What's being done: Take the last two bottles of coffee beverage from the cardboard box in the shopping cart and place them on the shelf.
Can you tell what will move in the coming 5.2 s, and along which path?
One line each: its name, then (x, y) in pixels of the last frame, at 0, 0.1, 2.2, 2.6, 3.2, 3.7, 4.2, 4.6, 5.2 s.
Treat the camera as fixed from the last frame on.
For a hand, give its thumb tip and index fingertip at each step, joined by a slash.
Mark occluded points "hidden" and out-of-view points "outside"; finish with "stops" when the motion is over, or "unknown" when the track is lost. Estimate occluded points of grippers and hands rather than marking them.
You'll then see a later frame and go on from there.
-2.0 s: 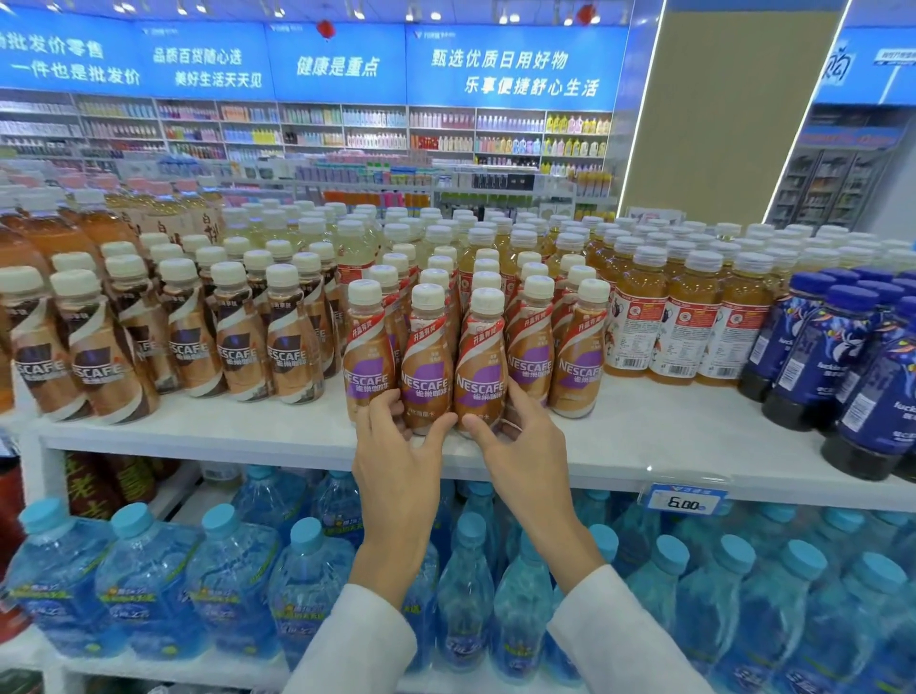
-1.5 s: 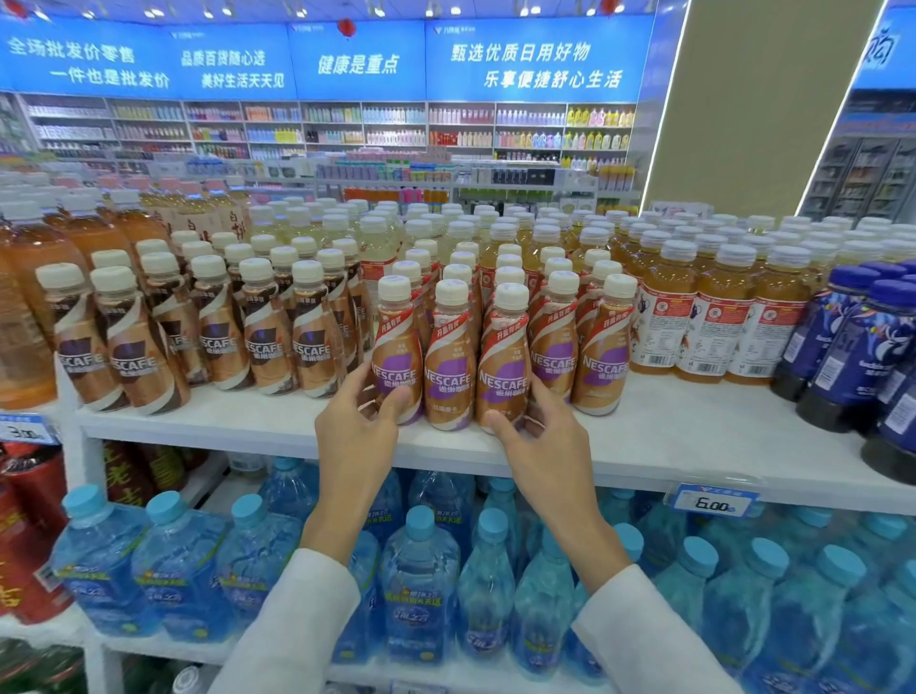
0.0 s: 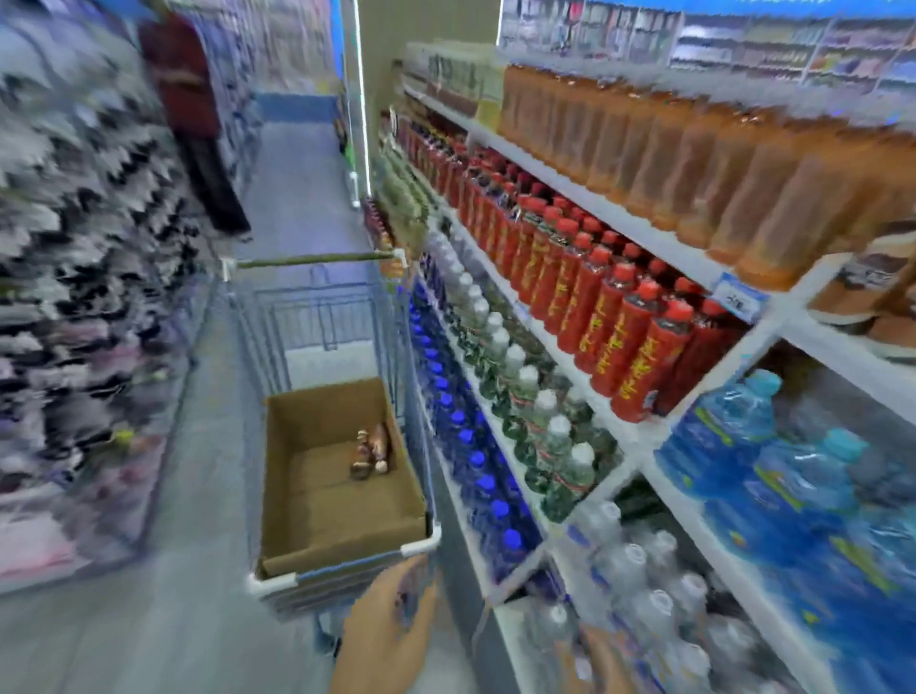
purple-label Nescafe coffee bottle: (361, 455) (361, 455) hidden hidden hidden (359, 375) (402, 397) (595, 509) outside
purple-label Nescafe coffee bottle: (379, 446) (379, 446) (379, 446) (367, 433) (342, 405) (308, 367) (338, 375) (511, 438) outside

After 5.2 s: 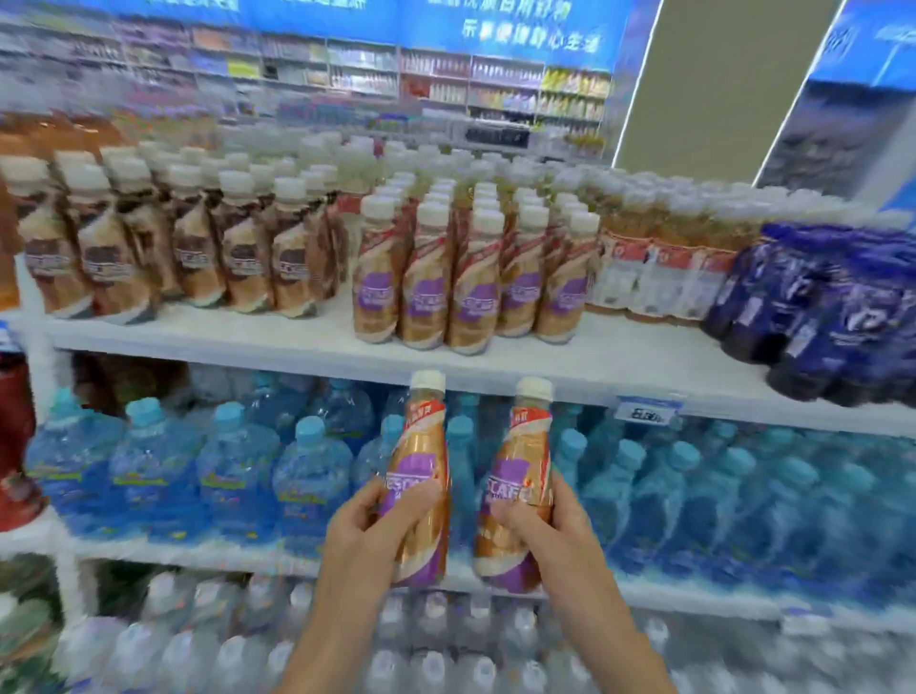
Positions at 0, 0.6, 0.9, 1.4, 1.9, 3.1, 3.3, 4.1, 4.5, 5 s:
purple-label Nescafe coffee bottle: (515, 486) (615, 302) (605, 308) (598, 302) (588, 300) (585, 296) (588, 304) stops
purple-label Nescafe coffee bottle: (417, 479) (551, 301) (546, 296) (541, 303) (538, 299) stops
left hand: (450, 494)/(444, 484) (579, 323)/(537, 292) (577, 322)/(531, 289) (549, 356)/(516, 311) (554, 352)/(513, 316) (547, 342)/(512, 314) (538, 367)/(509, 326) (234, 291)/(215, 266) (267, 287)/(238, 261) (268, 288)/(241, 263)
right hand: (500, 507)/(506, 478) (583, 324)/(606, 291) (577, 330)/(599, 293) (573, 346)/(607, 311) (575, 344)/(597, 312) (564, 339)/(600, 308) (578, 349)/(622, 315) (283, 288)/(317, 256) stops

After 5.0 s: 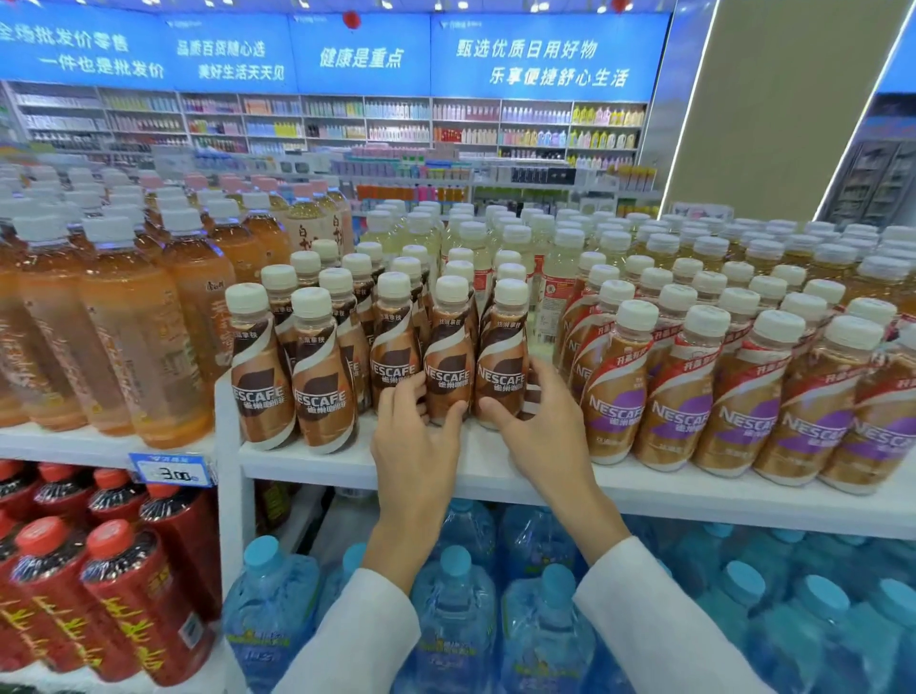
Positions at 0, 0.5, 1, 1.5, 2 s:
left hand: (463, 404)/(431, 377) (413, 414)/(391, 385) (279, 421)/(229, 373) (276, 420)/(228, 371) (279, 437)/(234, 405)
right hand: (484, 399)/(515, 359) (474, 408)/(522, 360) (309, 425)/(353, 376) (303, 424)/(349, 383) (341, 447)/(368, 401)

